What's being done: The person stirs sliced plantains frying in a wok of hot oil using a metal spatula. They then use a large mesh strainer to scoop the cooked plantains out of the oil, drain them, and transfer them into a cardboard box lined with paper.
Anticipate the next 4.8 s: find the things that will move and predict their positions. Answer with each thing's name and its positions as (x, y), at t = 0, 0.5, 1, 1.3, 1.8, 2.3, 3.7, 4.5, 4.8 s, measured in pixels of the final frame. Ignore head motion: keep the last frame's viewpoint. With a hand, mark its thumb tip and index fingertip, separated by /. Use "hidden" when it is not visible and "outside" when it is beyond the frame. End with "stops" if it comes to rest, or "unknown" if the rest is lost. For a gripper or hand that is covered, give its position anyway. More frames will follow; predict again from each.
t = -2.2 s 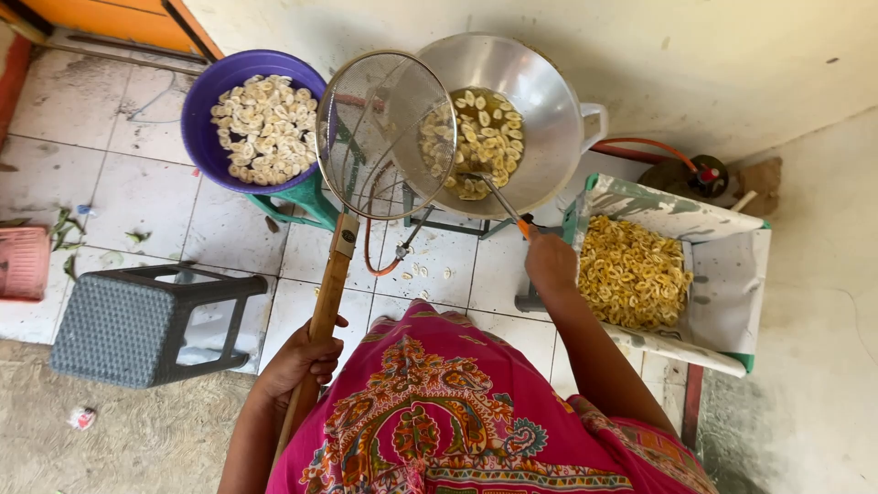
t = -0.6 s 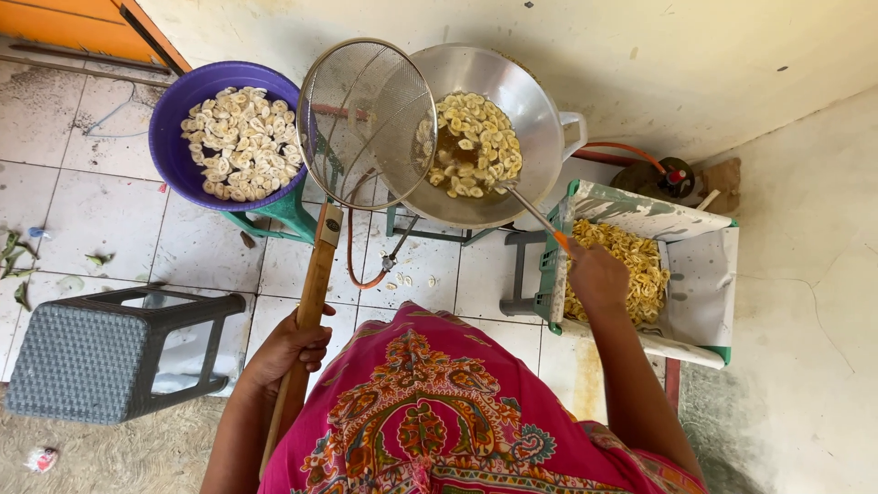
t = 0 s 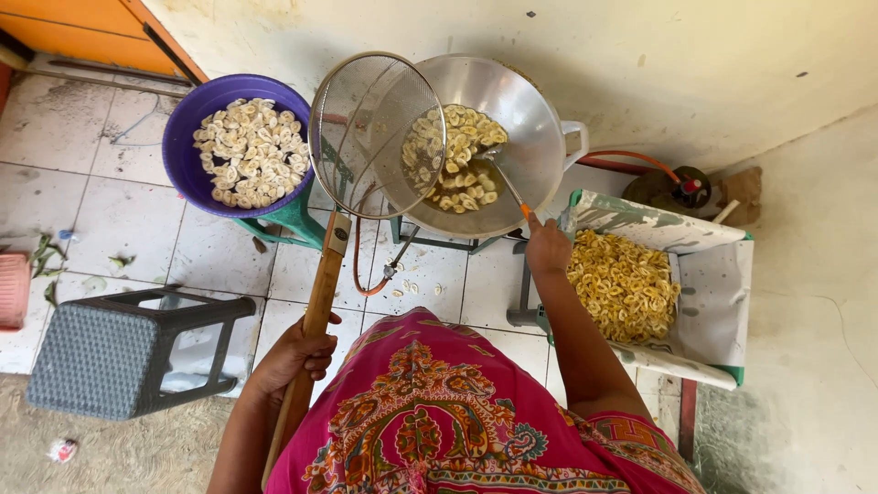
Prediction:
mesh strainer with wooden handle: (340, 217) (344, 239) (338, 229) (325, 217) (303, 207) (298, 215) (304, 197) (346, 144) (376, 151)
metal spatula with orange handle: (510, 188) (490, 145) (475, 193) (482, 222) (478, 234) (483, 190) (499, 204) (461, 196) (468, 202)
left hand: (337, 339)/(341, 320) (358, 367)/(357, 346) (341, 355)/(341, 339) (319, 331)/(322, 316) (289, 317)/(295, 303) (280, 327)/(288, 313) (291, 306)/(297, 295) (339, 220)/(325, 218) (372, 215)/(353, 216)
right hand: (539, 233)/(533, 212) (510, 189)/(511, 169) (497, 233)/(497, 211) (516, 275)/(515, 253) (500, 290)/(502, 272) (493, 242)/(502, 225) (511, 235)/(515, 236) (478, 249)/(487, 239) (485, 260)/(495, 249)

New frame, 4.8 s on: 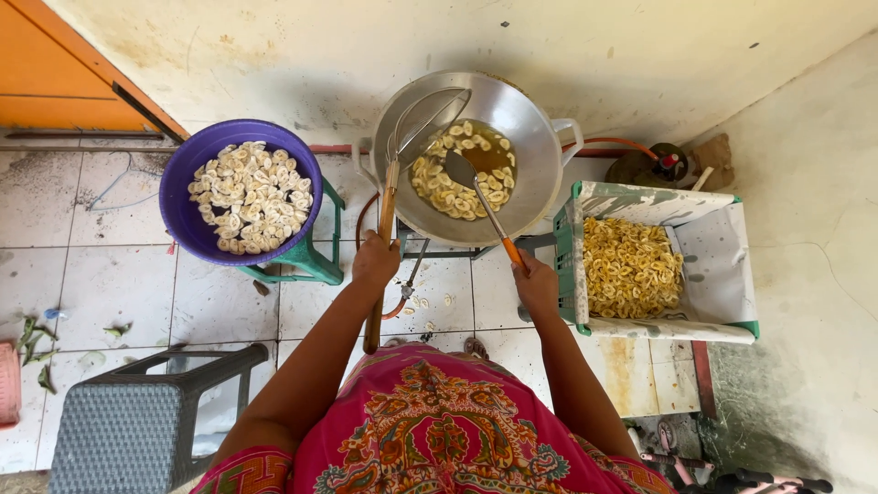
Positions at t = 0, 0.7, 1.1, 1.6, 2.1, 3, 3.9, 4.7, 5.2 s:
mesh strainer with wooden handle: (392, 176) (403, 190) (396, 188) (385, 187) (357, 201) (356, 206) (347, 207) (341, 208) (350, 209)
metal spatula with orange handle: (488, 210) (474, 212) (474, 199) (495, 211) (511, 238) (495, 223) (490, 193) (485, 224) (512, 228)
left hand: (399, 239)/(379, 242) (401, 256)/(392, 264) (393, 263)/(382, 269) (382, 267)/(369, 270) (354, 296)/(353, 289) (352, 306)/(351, 296) (343, 312)/(342, 299) stops
right hand: (516, 262)/(521, 251) (507, 271)/(510, 254) (501, 261)/(506, 246) (516, 266)/(521, 251) (544, 288)/(540, 271) (523, 274)/(524, 258) (516, 242)/(520, 228) (520, 264)/(522, 254) (542, 274)/(543, 262)

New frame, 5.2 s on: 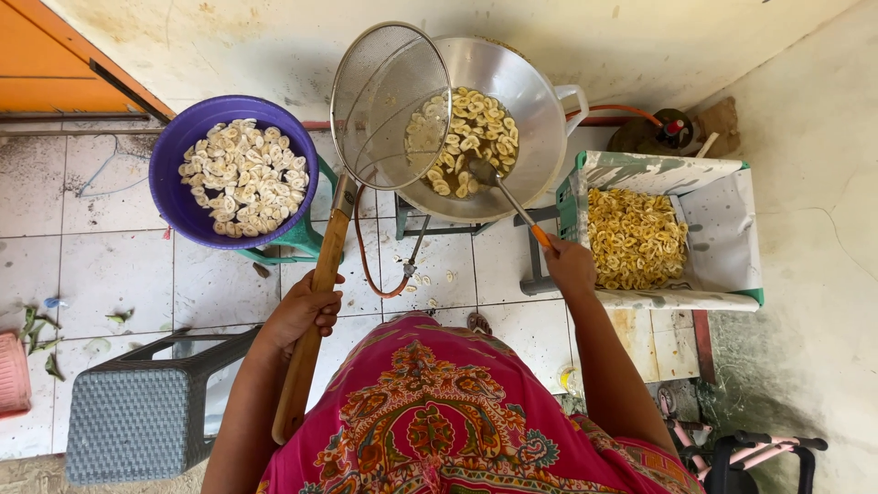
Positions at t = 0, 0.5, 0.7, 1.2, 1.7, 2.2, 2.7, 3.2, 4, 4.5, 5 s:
mesh strainer with wooden handle: (347, 188) (348, 186) (347, 184) (342, 181) (341, 176) (336, 175) (324, 180) (321, 181) (324, 177) (328, 178) (357, 181)
metal spatula with orange handle: (514, 203) (520, 199) (529, 196) (512, 190) (535, 181) (531, 158) (520, 151) (488, 158) (481, 160) (504, 164) (531, 220)
left hand: (342, 297)/(343, 283) (341, 297)/(344, 283) (341, 297)/(343, 283) (338, 293)/(339, 280) (336, 288)/(338, 276) (330, 290)/(334, 277) (323, 294)/(326, 281) (320, 296)/(323, 282) (322, 294)/(324, 280) (335, 294)/(337, 280) (370, 293)/(368, 280)
right hand: (546, 250)/(547, 237) (547, 248)/(550, 237) (552, 246)/(555, 233) (541, 237)/(544, 223) (556, 233)/(560, 220) (548, 205)/(553, 193) (541, 193)/(547, 187) (515, 198)/(519, 191) (504, 210)/(510, 200) (530, 215)/(538, 206) (578, 269)/(574, 251)

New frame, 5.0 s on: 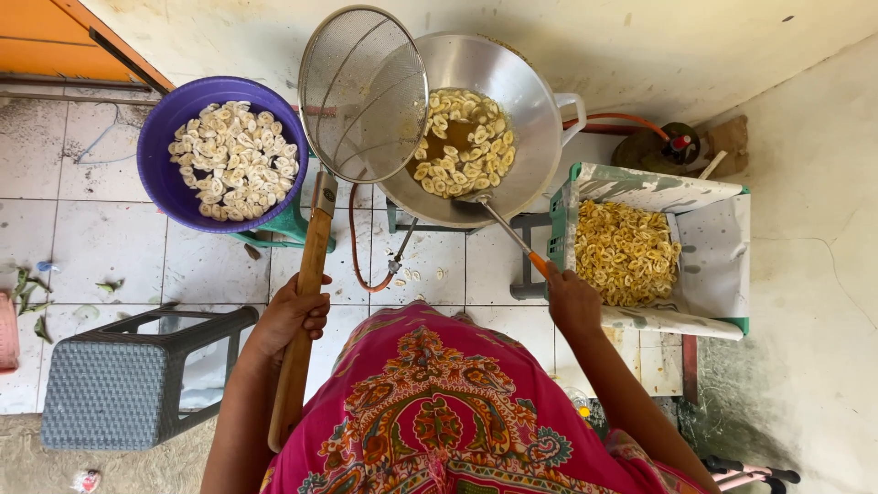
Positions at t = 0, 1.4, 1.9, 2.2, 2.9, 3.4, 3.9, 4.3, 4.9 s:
mesh strainer with wooden handle: (327, 180) (350, 195) (354, 184) (357, 177) (351, 182) (350, 179) (359, 176) (349, 181) (339, 190)
metal spatula with orange handle: (510, 231) (466, 167) (506, 210) (504, 208) (514, 141) (512, 194) (531, 231) (485, 192) (519, 130)
left hand: (330, 296)/(331, 281) (369, 315)/(364, 298) (368, 300)/(363, 283) (367, 295)/(365, 278) (359, 302)/(359, 286) (356, 298)/(354, 282) (358, 293)/(358, 278) (354, 302)/(352, 285) (349, 313)/(347, 295)
right hand: (552, 286)/(550, 266) (490, 213)/(491, 192) (553, 257)/(544, 234) (542, 259)/(536, 235) (531, 192)/(535, 170) (541, 242)/(541, 222) (578, 276)/(566, 256) (517, 238)/(513, 218) (535, 173)/(541, 161)

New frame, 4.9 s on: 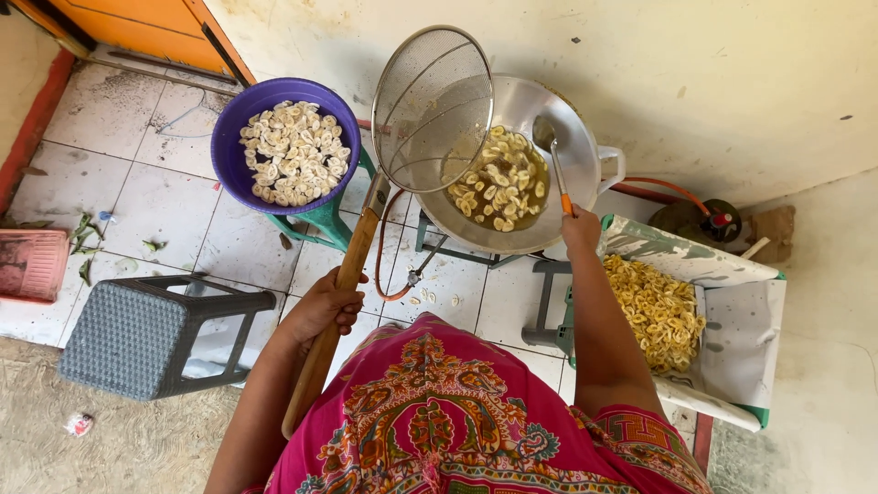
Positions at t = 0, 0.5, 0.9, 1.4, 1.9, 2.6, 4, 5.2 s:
metal spatula with orange handle: (558, 170) (499, 190) (525, 230) (524, 234) (557, 218) (543, 229) (520, 182) (526, 240)
right hand: (566, 213)/(574, 203) (518, 233)/(518, 213) (562, 276)/(558, 251) (554, 287)/(554, 263) (567, 261)/(574, 247) (560, 267)/(560, 265) (531, 213)/(532, 212) (558, 291)/(557, 268)

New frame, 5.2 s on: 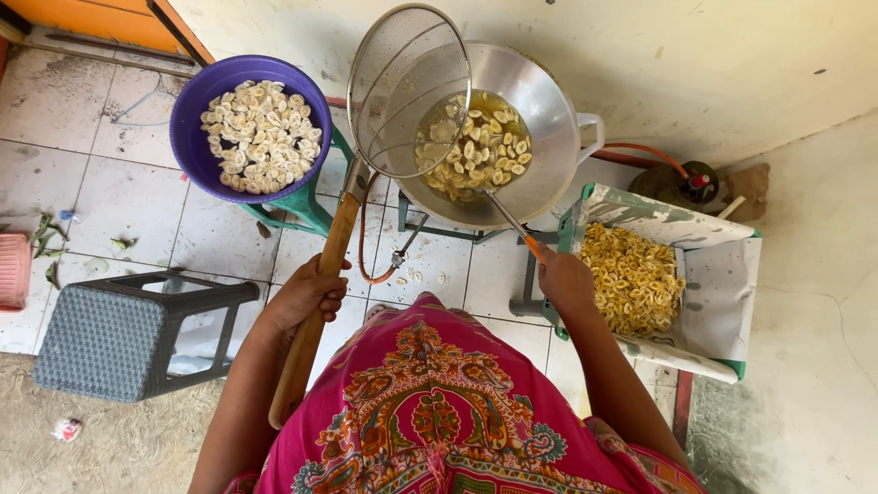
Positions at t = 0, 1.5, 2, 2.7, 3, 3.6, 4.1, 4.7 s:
mesh strainer with wooden handle: (359, 170) (358, 178) (348, 174) (342, 162) (326, 151) (318, 140) (317, 143) (339, 143)
metal spatula with orange handle: (508, 215) (519, 173) (506, 184) (502, 212) (472, 197) (456, 174) (496, 164) (490, 208)
left hand: (348, 283)/(349, 267) (348, 289)/(349, 275) (336, 287)/(339, 273) (319, 270)/(324, 255) (302, 262)/(308, 246) (291, 251)/(297, 237) (286, 250)/(293, 237) (304, 246)/(311, 234)
right hand: (541, 266)/(540, 243) (534, 223)/(540, 203) (517, 229)/(524, 212) (517, 266)/(522, 249) (485, 255)/(493, 239) (458, 225)/(469, 213) (492, 214)/(504, 207) (504, 264)/(512, 248)

